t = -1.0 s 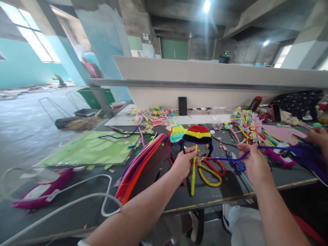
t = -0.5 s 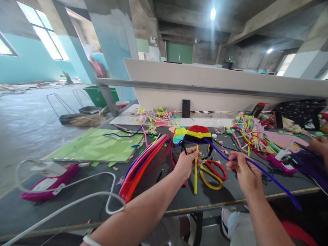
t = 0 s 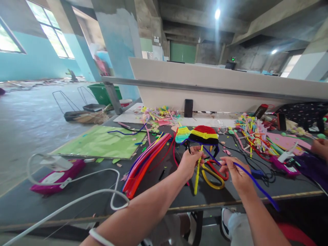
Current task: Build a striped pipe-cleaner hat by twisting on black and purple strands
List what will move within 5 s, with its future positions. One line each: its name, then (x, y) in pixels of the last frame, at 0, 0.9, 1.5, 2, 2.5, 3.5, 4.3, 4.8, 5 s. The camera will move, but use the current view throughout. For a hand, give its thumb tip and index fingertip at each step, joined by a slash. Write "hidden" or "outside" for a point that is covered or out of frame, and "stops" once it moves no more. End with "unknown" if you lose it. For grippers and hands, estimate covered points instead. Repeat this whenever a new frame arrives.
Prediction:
red, yellow and black striped pipe-cleaner hat: (204, 138) (208, 144) (210, 143) (211, 145) (216, 149) (212, 149) (213, 150) (220, 156) (220, 158)
purple pipe cleaner: (237, 165) (233, 156) (209, 155) (219, 154) (224, 153) (209, 162) (206, 165) (224, 156) (222, 156)
left hand: (203, 151)/(201, 149) (206, 156)/(204, 153) (208, 160)/(211, 158) (209, 158)/(208, 157) (211, 162)/(210, 163) (208, 158)/(207, 162) (208, 162)/(206, 164) (214, 166)/(214, 164) (215, 166)/(214, 164)
right hand: (228, 161)/(223, 160) (253, 155)/(250, 148) (204, 153)/(203, 152) (226, 150)/(226, 150) (234, 146)/(234, 148) unknown

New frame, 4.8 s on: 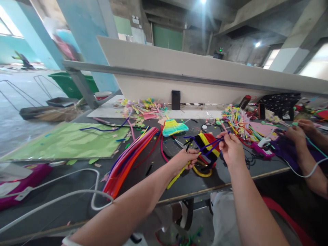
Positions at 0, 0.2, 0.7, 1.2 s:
left hand: (201, 156)/(202, 154) (202, 156)/(202, 154) (200, 158)/(196, 158) (200, 159)/(199, 157)
right hand: (223, 134)/(220, 134) (224, 134)/(221, 133) (217, 137)/(215, 132) (221, 138)/(220, 135)

